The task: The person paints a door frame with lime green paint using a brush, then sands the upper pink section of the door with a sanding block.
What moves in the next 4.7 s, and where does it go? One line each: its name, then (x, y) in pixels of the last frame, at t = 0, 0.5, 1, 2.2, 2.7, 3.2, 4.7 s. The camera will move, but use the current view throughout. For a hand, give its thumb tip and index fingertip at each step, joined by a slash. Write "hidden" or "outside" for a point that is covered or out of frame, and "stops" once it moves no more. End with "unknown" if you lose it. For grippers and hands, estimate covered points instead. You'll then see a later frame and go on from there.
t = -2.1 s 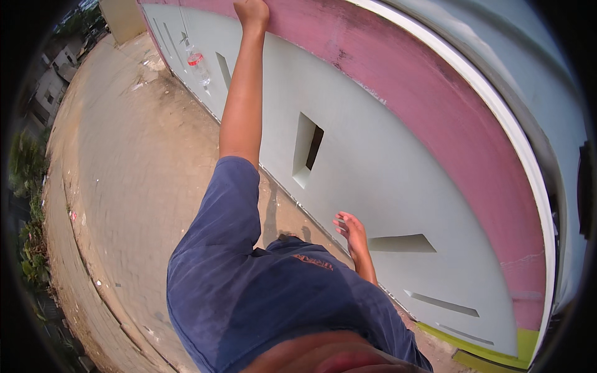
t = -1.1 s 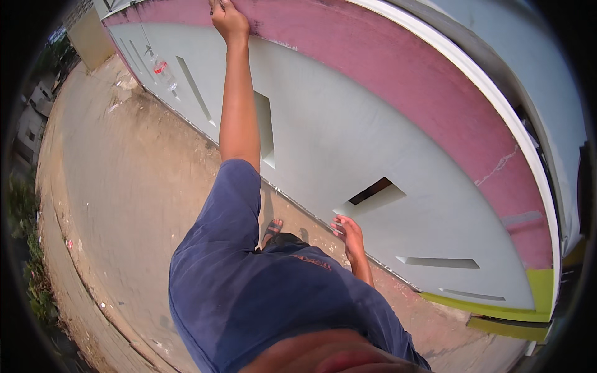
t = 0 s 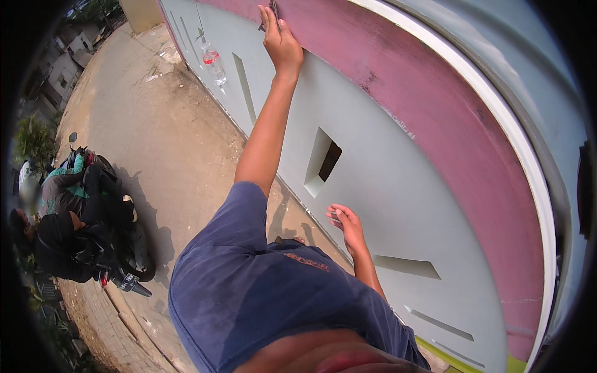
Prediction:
dark gray folded sandpaper: (271, 13) outside (301, 15) (501, 202) (510, 228) (408, 95) outside
left hand: (285, 19)/(269, 6) (266, 1)/outside (307, 22)/(296, 5) (487, 203)/(515, 196) (486, 227)/(519, 226) (400, 111)/(412, 80) (237, 2)/outside
right hand: (338, 211)/(331, 206) (333, 203)/(326, 199) (341, 218)/(334, 214) (381, 284)/(375, 278) (369, 274)/(362, 269) (314, 234)/(309, 230) (251, 145)/(249, 146)

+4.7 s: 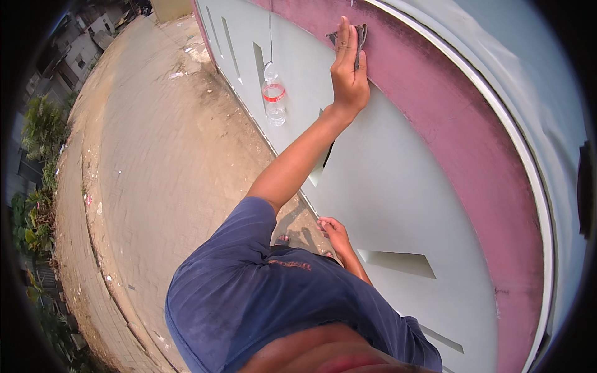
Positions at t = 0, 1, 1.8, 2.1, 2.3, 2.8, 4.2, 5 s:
dark gray folded sandpaper: (353, 39) (290, 4) outside outside (323, 1) (364, 31) (465, 140) (284, 6)
left hand: (365, 52)/(356, 21) (311, 15)/outside outside outside (335, 2)/outside (363, 33)/(364, 10) (457, 153)/(473, 132) (295, 10)/(290, 1)
right hand: (322, 223)/(317, 220) (305, 212)/(302, 208) (306, 206)/(304, 202) (306, 206)/(304, 202) (306, 211)/(304, 208) (322, 232)/(318, 230) (376, 287)/(372, 282) unknown

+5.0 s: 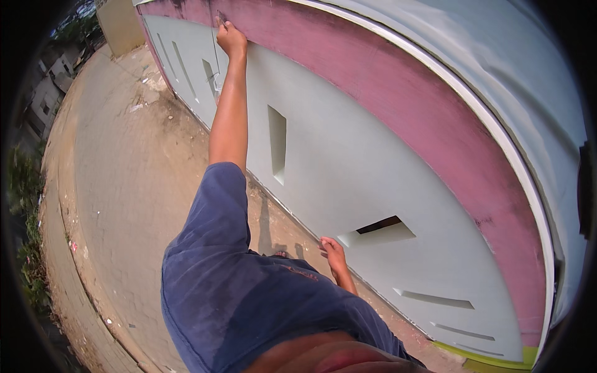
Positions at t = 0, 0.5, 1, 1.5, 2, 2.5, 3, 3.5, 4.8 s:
dark gray folded sandpaper: (222, 20) (266, 27) (274, 1) (217, 1) (263, 13) (495, 178) (450, 168) (227, 22) (459, 119)
left hand: (232, 21)/(227, 15) (272, 37)/(269, 15) (278, 14)/outside (228, 3)/outside (276, 20)/(268, 7) (465, 185)/(501, 175) (439, 171)/(463, 159) (236, 26)/(231, 22) (464, 131)/(462, 100)

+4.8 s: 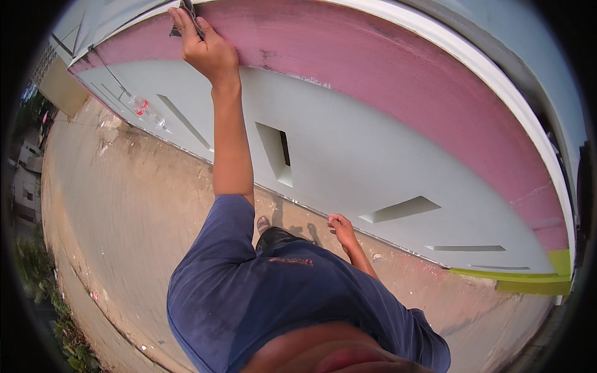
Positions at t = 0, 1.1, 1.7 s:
dark gray folded sandpaper: (188, 19) (382, 205) (191, 223)
left hand: (202, 20)/(180, 9) (325, 186)/(349, 190) (187, 246)/(204, 241)
right hand: (330, 218)/(327, 216) (375, 211)/(375, 211) (192, 229)/(195, 227)

